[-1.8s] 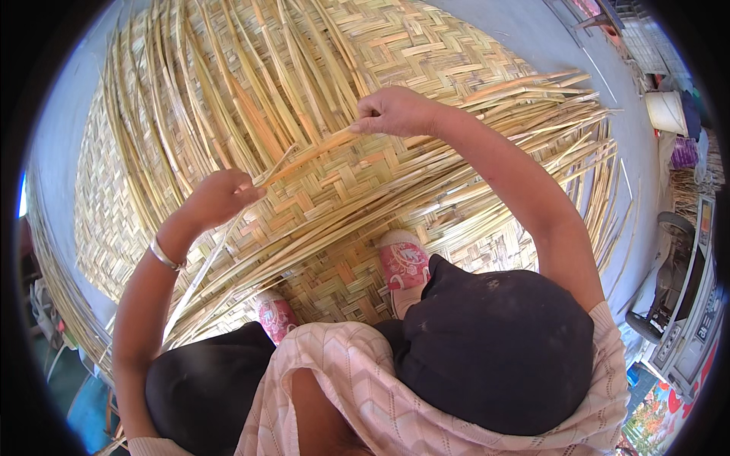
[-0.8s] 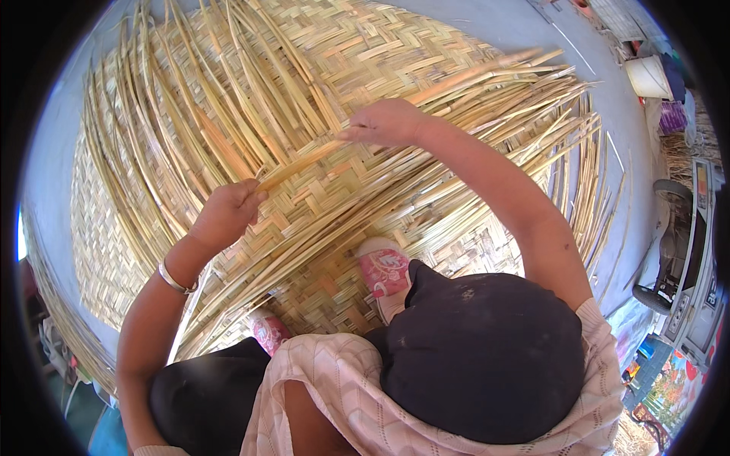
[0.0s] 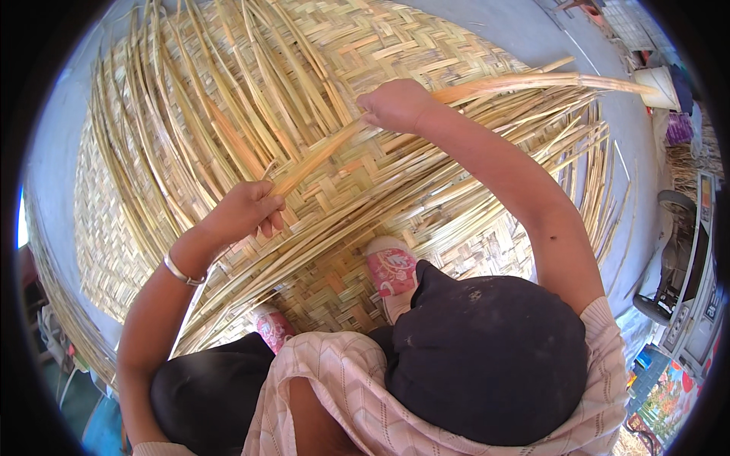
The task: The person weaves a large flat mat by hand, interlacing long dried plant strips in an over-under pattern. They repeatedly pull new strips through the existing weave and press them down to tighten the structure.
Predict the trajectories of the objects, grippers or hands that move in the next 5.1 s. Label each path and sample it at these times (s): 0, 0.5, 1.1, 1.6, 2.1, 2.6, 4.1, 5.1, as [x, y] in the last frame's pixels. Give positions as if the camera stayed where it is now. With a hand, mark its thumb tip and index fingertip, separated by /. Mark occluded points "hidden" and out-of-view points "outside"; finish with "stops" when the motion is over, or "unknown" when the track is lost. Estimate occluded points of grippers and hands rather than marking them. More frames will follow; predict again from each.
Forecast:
long orange-tan reed strip: [445, 95] [400, 106] [394, 91] [414, 65] [414, 65] [414, 65] [428, 61] [370, 101]
long pale yellow reed strip: [196, 296] [196, 296] [196, 296] [196, 296] [196, 296] [196, 296] [209, 209] [241, 221]
bunch of yellow reed strips: hidden [259, 94] [259, 94] [244, 77] [238, 71] [259, 35] [252, 74] [252, 74]
left hand: [279, 199]/[278, 212] [281, 190]/[274, 205] [279, 155]/[280, 159] [296, 101]/[286, 109] [282, 100]/[286, 107] [289, 66]/[312, 73] [292, 145]/[283, 158] [290, 153]/[286, 169]
right hand: [365, 121]/[375, 111] [406, 96]/[414, 90] [335, 131]/[336, 131] [356, 81]/[357, 82] [350, 80]/[348, 79] [351, 77]/[346, 83] [369, 102]/[373, 102] [371, 105]/[372, 101]

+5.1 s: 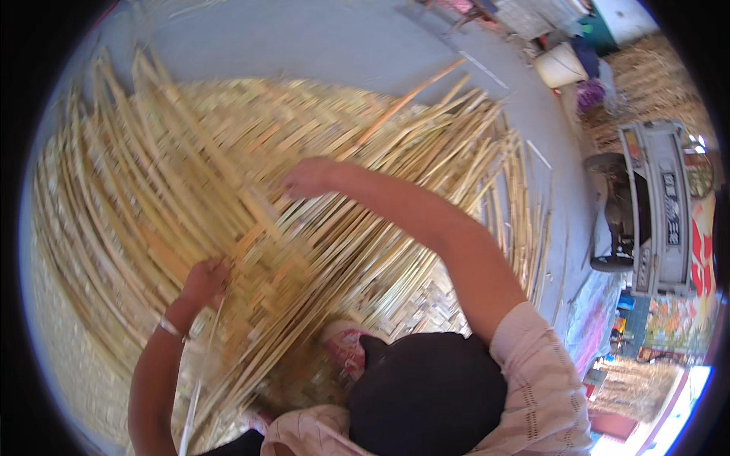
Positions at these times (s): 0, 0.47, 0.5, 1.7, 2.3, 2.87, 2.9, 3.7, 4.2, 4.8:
long pale yellow reed strip: [208, 353] [200, 372] [200, 373] [171, 422] [168, 428] [132, 370] [130, 371] [112, 395] [165, 417] [155, 421]
left hand: [226, 262]/[226, 277] [236, 262]/[227, 278] [237, 261]/[228, 277] [207, 353]/[204, 351] [194, 379]/[189, 376] unknown
right hand: [288, 197]/[287, 191] [299, 196]/[304, 193] [299, 197]/[304, 194] [228, 268]/[237, 262] [246, 279]/[251, 272] [278, 251]/[286, 247] [278, 251]/[285, 247] [282, 253]/[287, 248] [277, 273]/[277, 270] [240, 298]/[234, 292]

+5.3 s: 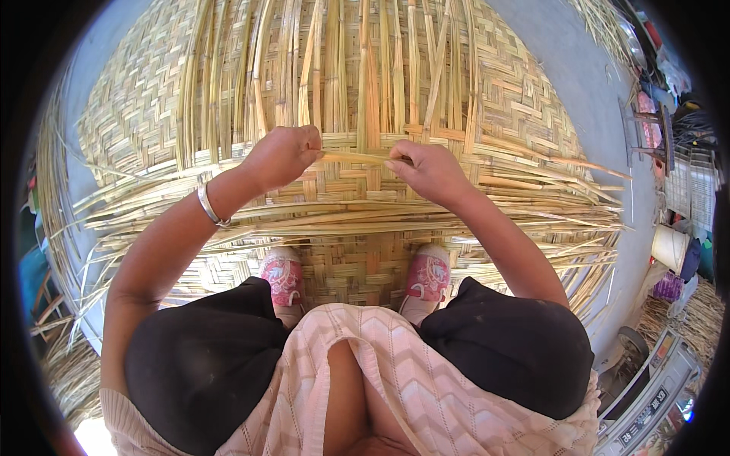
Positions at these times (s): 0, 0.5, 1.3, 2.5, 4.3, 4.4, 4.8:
long pale yellow reed strip: [222, 165] [227, 153] [223, 165] [221, 143] [231, 154] stops
narrow whitish reed strip: [259, 80] [259, 80] [259, 80] [259, 80] [251, 67] [252, 67] [249, 52]
bunch of tan reed strips: hidden hidden [299, 40] [299, 40] [314, 42] [313, 41] [314, 36]
left hand: [319, 157]/[309, 156] [325, 135]/[303, 144] [259, 82]/[259, 81] [260, 74]/[267, 76] [260, 72]/[268, 73] stops
right hand: [390, 165]/[399, 166] [378, 134]/[392, 135] [337, 69]/[334, 71] [340, 76]/[345, 80] [326, 87]/[330, 83] [325, 85]/[327, 79] [317, 75]/[320, 70]

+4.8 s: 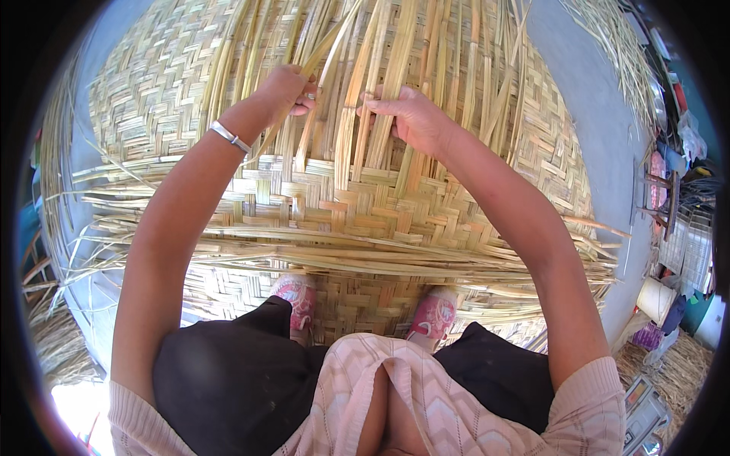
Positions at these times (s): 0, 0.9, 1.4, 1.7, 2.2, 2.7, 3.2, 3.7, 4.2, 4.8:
long pale yellow reed strip: [257, 155] [268, 160] [269, 158] [267, 162] [269, 169] [261, 176] [257, 153] [255, 129] [299, 156] [239, 157]
narrow whitish reed strip: [325, 74] [307, 58] [293, 62] [290, 52] [293, 56] [288, 73] [314, 58] [306, 67] [321, 85] [321, 85]
bunch of tan reed strips: [391, 68] [393, 55] [391, 59] [387, 52] [373, 54] [377, 65] [392, 64] [384, 93] stops
left hand: [306, 78]/[313, 81] [301, 75]/[312, 78] [305, 76]/[309, 83] [302, 77]/[305, 89] [301, 78]/[313, 85] [301, 82]/[323, 81] [325, 99]/[344, 88] [302, 104]/[298, 104] [288, 146]/[283, 151] [308, 169]/[324, 140]
right hand: [369, 101]/[370, 93] [392, 35]/[350, 55] [382, 42]/[344, 63] [372, 49]/[356, 62] [335, 52]/[337, 56] [348, 54]/[351, 55] [366, 45]/[356, 48] [433, 91]/[421, 90] [451, 166]/[435, 168] [415, 168]/[426, 164]

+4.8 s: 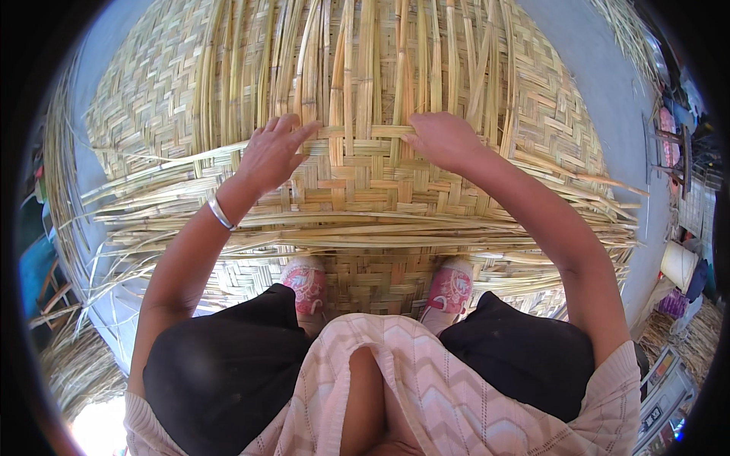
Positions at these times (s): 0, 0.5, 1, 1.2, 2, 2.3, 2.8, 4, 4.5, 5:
long orange-tan reed strip: [542, 163] [542, 163] [542, 163] [542, 163] [542, 163] [542, 163] [529, 158] [503, 151] stops
wide orange reed strip: [404, 80] [404, 80] [404, 80] [404, 80] [404, 80] [404, 80] [404, 80] [408, 81] [412, 75] [426, 76]
left hand: [303, 153]/[315, 123] [282, 148]/[323, 128] [289, 156]/[326, 128] [293, 155]/[326, 129] [315, 160]/[328, 129] [312, 158]/[331, 127] [415, 146]/[414, 133] [402, 93]/[406, 98] [411, 94]/[416, 106] [431, 110]/[433, 124]
right hand: [410, 137]/[422, 132] [404, 137]/[409, 138] [351, 154]/[366, 163] [358, 153]/[368, 164] [351, 154]/[360, 155] [412, 155]/[411, 163] [474, 139]/[451, 142] [415, 50]/[419, 55] [427, 67]/[423, 68] [436, 88]/[438, 90]

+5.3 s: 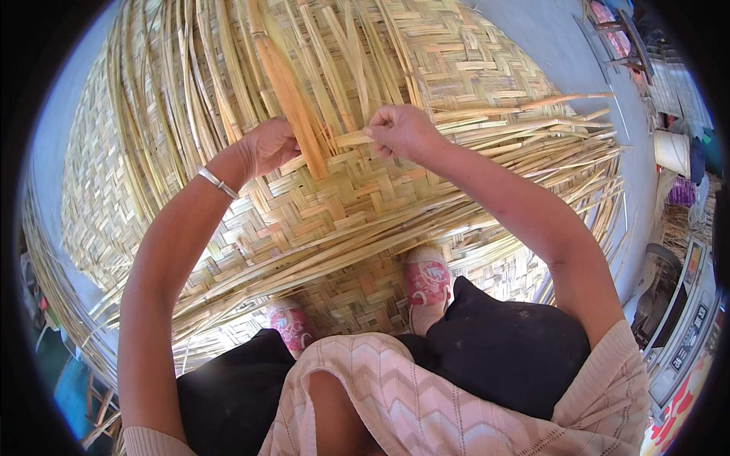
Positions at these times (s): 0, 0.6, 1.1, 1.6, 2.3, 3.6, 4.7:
long orange-tan reed strip: [456, 115] [457, 117] [473, 113] [497, 112] [497, 112] hidden hidden
narrow whitish reed strip: [189, 149] [189, 149] [189, 149] [189, 149] [189, 149] [189, 149] [175, 118]
left hand: [314, 119]/[326, 126] [306, 122]/[319, 128] [320, 126]/[318, 109] [368, 149]/[364, 143] [358, 137]/[357, 135] [171, 238]/[176, 231] [164, 152]/[152, 129]
right hand: [365, 130]/[374, 137] [372, 137]/[378, 140] [383, 114]/[392, 116] [352, 83]/[359, 82] [359, 90]/[352, 92] [391, 140]/[373, 133] [202, 198]/[215, 190]

